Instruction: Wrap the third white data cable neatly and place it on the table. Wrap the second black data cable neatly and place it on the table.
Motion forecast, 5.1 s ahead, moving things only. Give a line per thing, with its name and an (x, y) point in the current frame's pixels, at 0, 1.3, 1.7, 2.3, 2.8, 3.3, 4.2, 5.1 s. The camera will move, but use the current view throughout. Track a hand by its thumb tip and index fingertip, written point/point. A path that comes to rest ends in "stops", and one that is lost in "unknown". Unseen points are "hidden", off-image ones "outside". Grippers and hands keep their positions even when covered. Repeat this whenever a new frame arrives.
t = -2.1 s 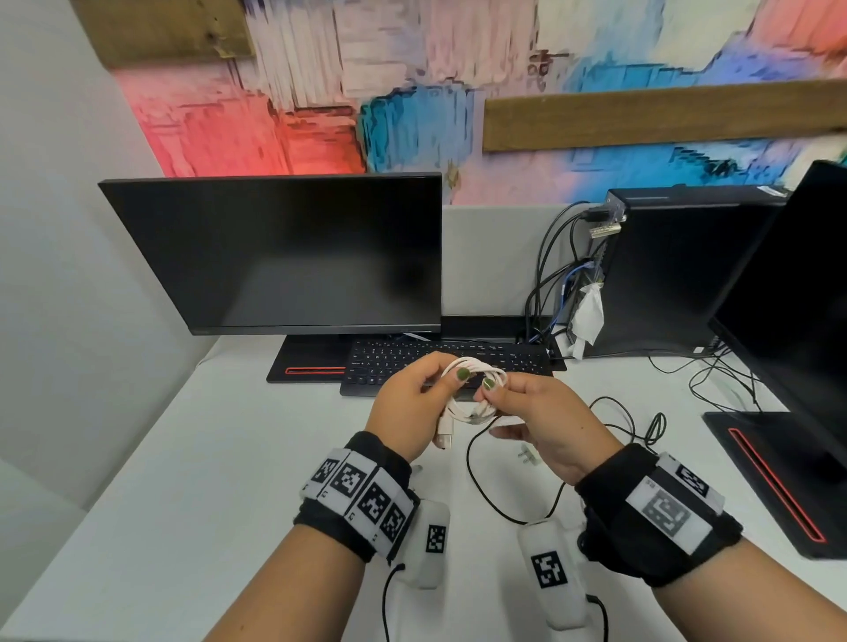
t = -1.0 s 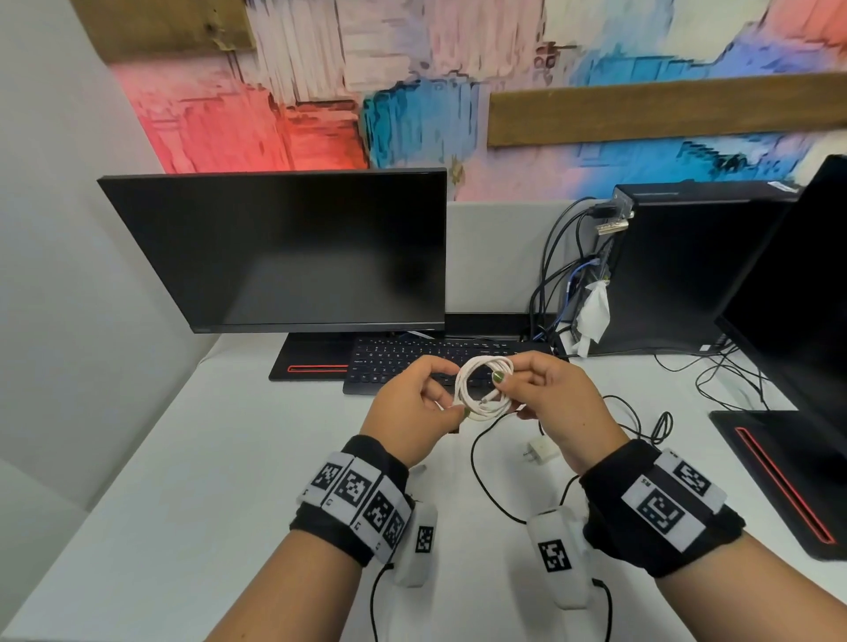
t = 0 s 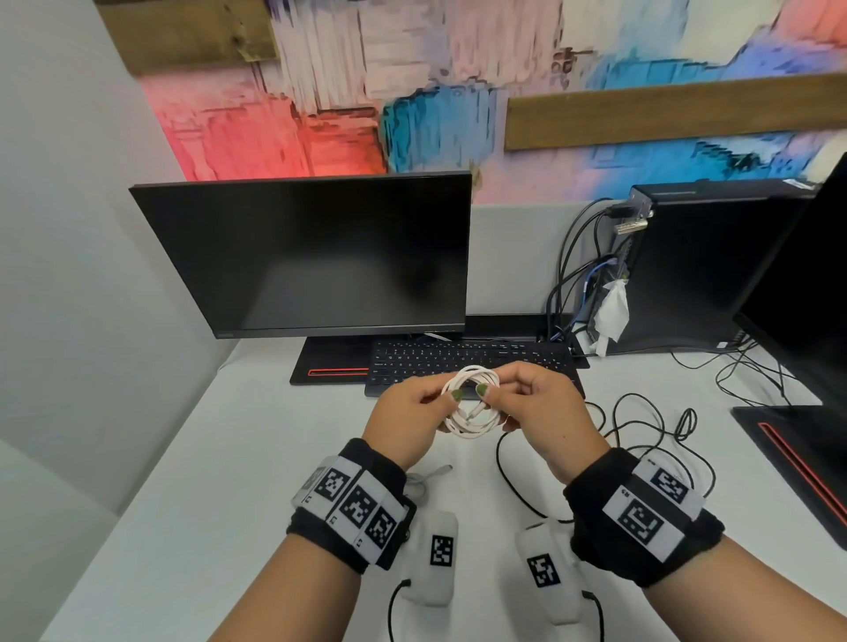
white data cable: (472, 401) (449, 424) (455, 413) (443, 409) (472, 410) (464, 424) (481, 528) (471, 523)
left hand: (456, 392)/(477, 374) (450, 440)/(443, 386) (455, 416)/(450, 378) (432, 391)/(438, 391) (403, 458)/(450, 426) (435, 429)/(448, 408) (428, 508)/(437, 504) (438, 530)/(451, 533)
right hand: (484, 390)/(480, 387) (460, 417)/(454, 406) (464, 405)/(458, 401) (455, 405)/(450, 403) (489, 404)/(481, 402) (482, 416)/(472, 410) (495, 520)/(495, 521) (547, 511)/(527, 495)

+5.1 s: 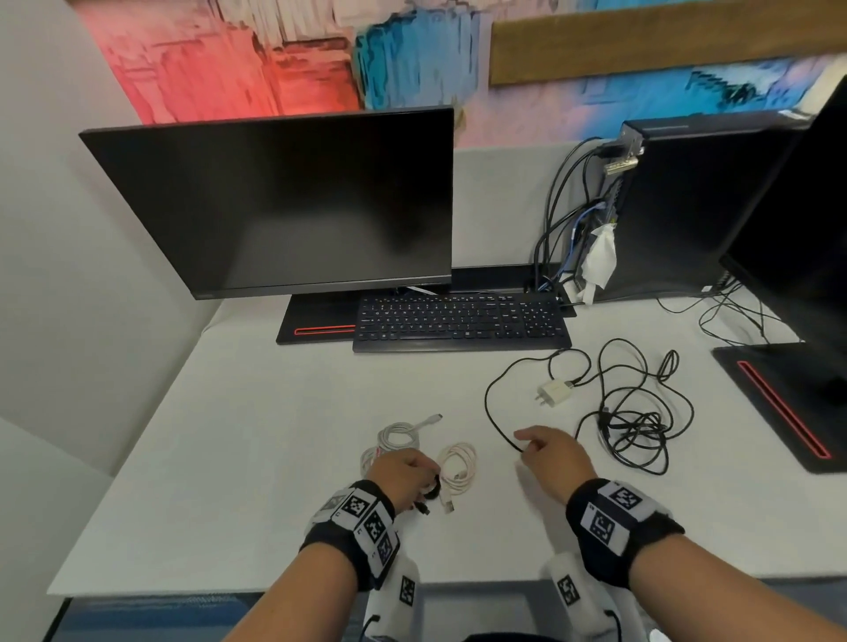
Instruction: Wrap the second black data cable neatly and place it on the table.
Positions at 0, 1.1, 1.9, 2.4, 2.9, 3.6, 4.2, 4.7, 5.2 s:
long black data cable: (637, 426) (842, 419) (755, 438) (728, 455) (753, 456) (782, 451) (749, 445) (734, 447) (776, 479)
left hand: (427, 472)/(440, 474) (625, 431)/(619, 405) (599, 428)/(609, 422) (578, 430)/(582, 434) (589, 399)/(575, 401) (617, 466)/(606, 462) (593, 348)/(607, 353) (599, 342)/(614, 338) (605, 404)/(622, 403)
right hand: (531, 450)/(513, 437) (697, 397)/(687, 399) (657, 388)/(635, 386) (642, 352)/(625, 363) (658, 343)/(630, 329) (650, 345)/(628, 342) (651, 392)/(632, 392) (626, 358)/(601, 352) (665, 323)/(626, 324)

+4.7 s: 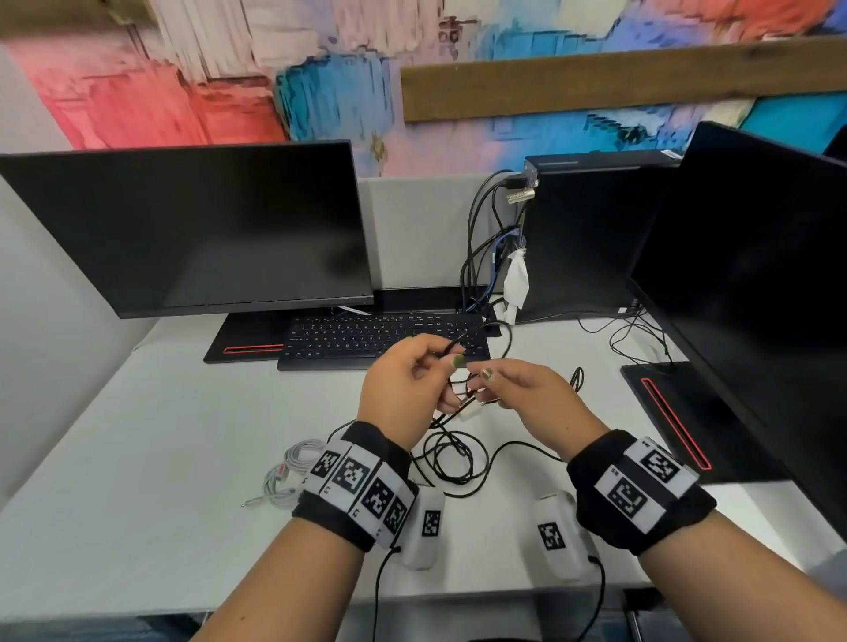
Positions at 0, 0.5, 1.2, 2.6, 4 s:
long black data cable: (457, 443) (467, 460) (471, 463) (488, 501) (415, 359)
left hand: (451, 357)/(462, 352) (463, 415)/(477, 414) (457, 381)/(480, 380) (441, 387)/(475, 385) (386, 302)/(388, 283)
right hand: (485, 372)/(466, 366) (513, 339)/(483, 340) (516, 320)/(498, 338) (456, 363)/(450, 344) (452, 399)/(427, 360)

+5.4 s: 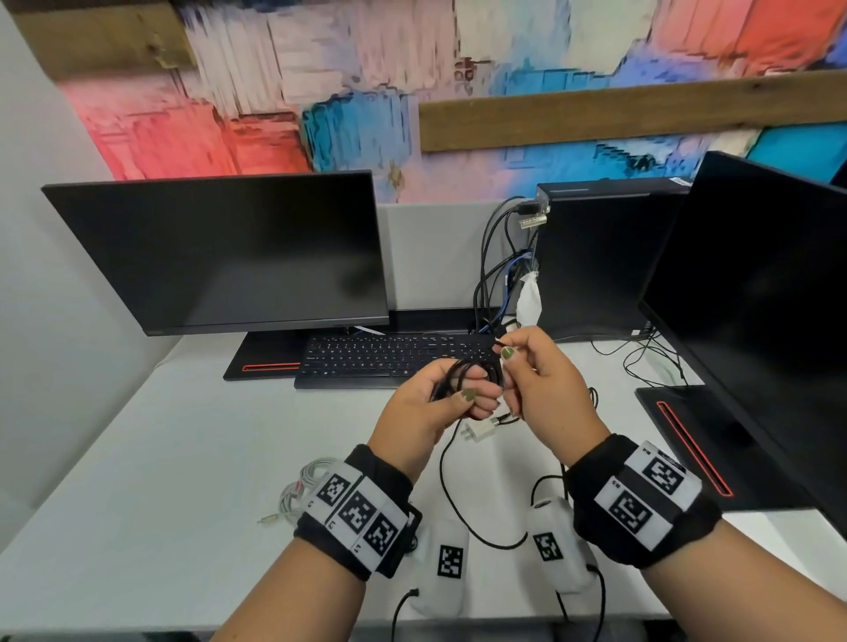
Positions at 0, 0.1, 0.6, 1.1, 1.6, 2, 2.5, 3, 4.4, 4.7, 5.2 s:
long black data cable: (470, 380) (475, 380) (442, 361) (483, 399) (458, 375) (414, 357) (461, 394) (449, 386) (432, 341) (410, 341) (464, 370)
left hand: (470, 398)/(481, 375) (471, 386)/(484, 370) (448, 357)/(458, 348) (477, 369)/(479, 394) (450, 361)/(460, 369) (414, 341)/(421, 344) (455, 382)/(454, 402) (441, 362)/(451, 383) (408, 318)/(426, 333) (420, 334)/(423, 338) (453, 355)/(456, 384)
right hand: (508, 351)/(497, 354) (509, 354)/(495, 357) (447, 438)/(428, 426) (476, 378)/(475, 372) (465, 367)/(438, 367) (424, 440)/(397, 412) (453, 402)/(462, 397) (475, 371)/(459, 370) (451, 385)/(426, 362) (412, 450)/(390, 442) (467, 350)/(459, 350)

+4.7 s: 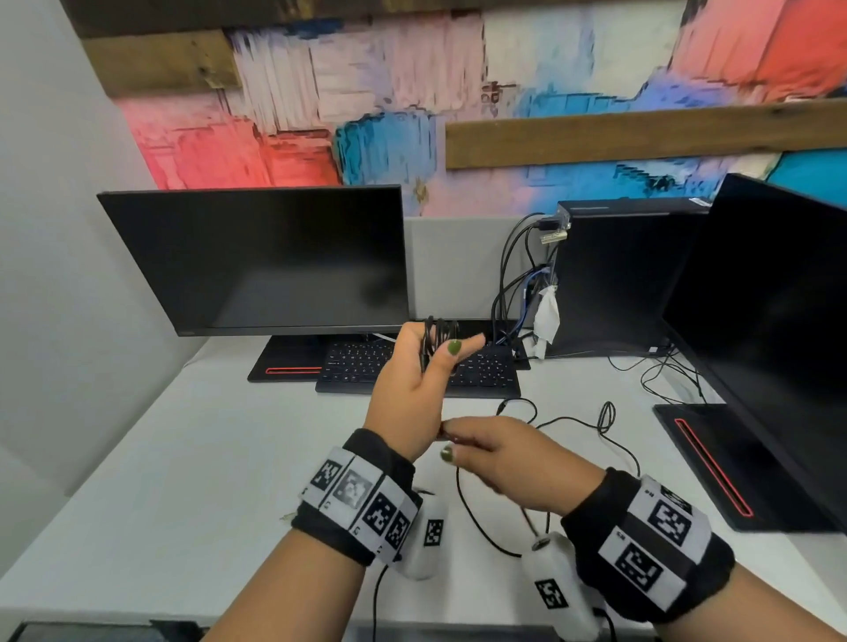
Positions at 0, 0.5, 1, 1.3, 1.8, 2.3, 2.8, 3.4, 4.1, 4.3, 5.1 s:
long black data cable: (441, 344) (492, 373) (461, 334) (452, 347) (502, 368) (455, 335) (486, 368) (453, 346) (474, 386) (473, 386) (483, 372)
left hand: (451, 337)/(453, 342) (483, 357)/(483, 386) (460, 316)/(470, 331) (466, 343)/(460, 348) (503, 360)/(504, 377) (471, 322)/(464, 336) (501, 361)/(494, 376) (463, 325)/(464, 338) (520, 400)/(481, 390) (520, 424)/(477, 393) (472, 343)/(473, 376)
right hand: (439, 448)/(418, 440) (495, 354)/(489, 353) (471, 389)/(451, 366) (452, 433)/(434, 425) (508, 331)/(508, 337) (462, 412)/(436, 407) (499, 349)/(498, 346) (458, 408)/(435, 405) (523, 322)/(519, 338) (564, 285)/(560, 292) (536, 353)/(513, 337)

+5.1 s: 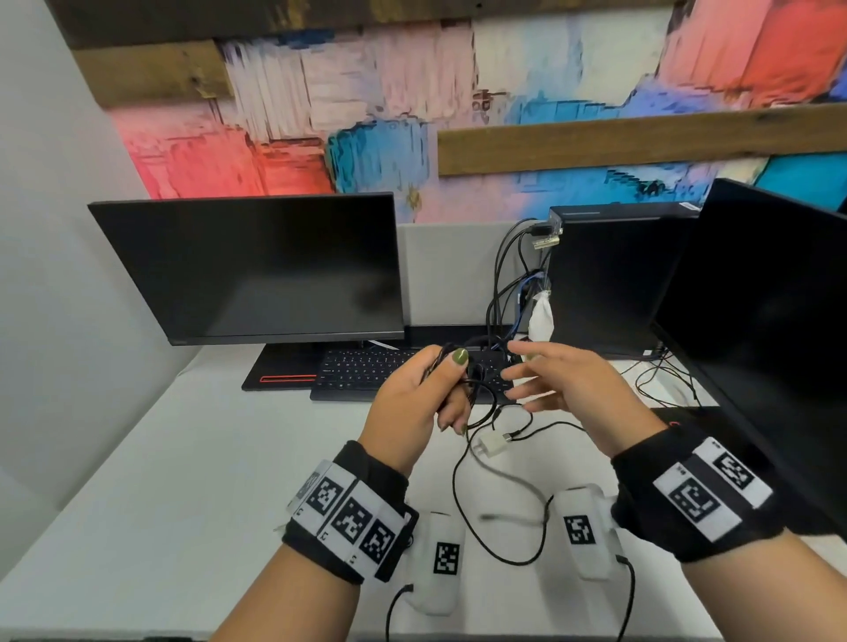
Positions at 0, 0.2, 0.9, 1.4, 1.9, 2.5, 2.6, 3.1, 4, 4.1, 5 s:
long black data cable: (475, 380) (475, 380) (431, 374) (474, 400) (479, 386) (462, 373) (463, 378) (453, 387) (448, 382) (449, 385) (460, 388)
left hand: (464, 352)/(465, 384) (463, 356)/(470, 387) (449, 372)/(445, 385) (495, 401)/(480, 415) (474, 354)/(486, 385) (457, 356)/(470, 349) (462, 360)/(467, 352) (440, 364)/(449, 332) (434, 362)/(444, 333) (435, 363)/(445, 335) (448, 368)/(460, 344)
right hand: (529, 360)/(506, 343) (495, 369)/(465, 334) (420, 458)/(447, 485) (505, 359)/(487, 357) (481, 388)/(458, 376) (483, 366)/(469, 335) (484, 365)/(471, 337) (470, 393)/(470, 339) (547, 383)/(545, 388) (546, 388)/(548, 394) (468, 412)/(448, 391)

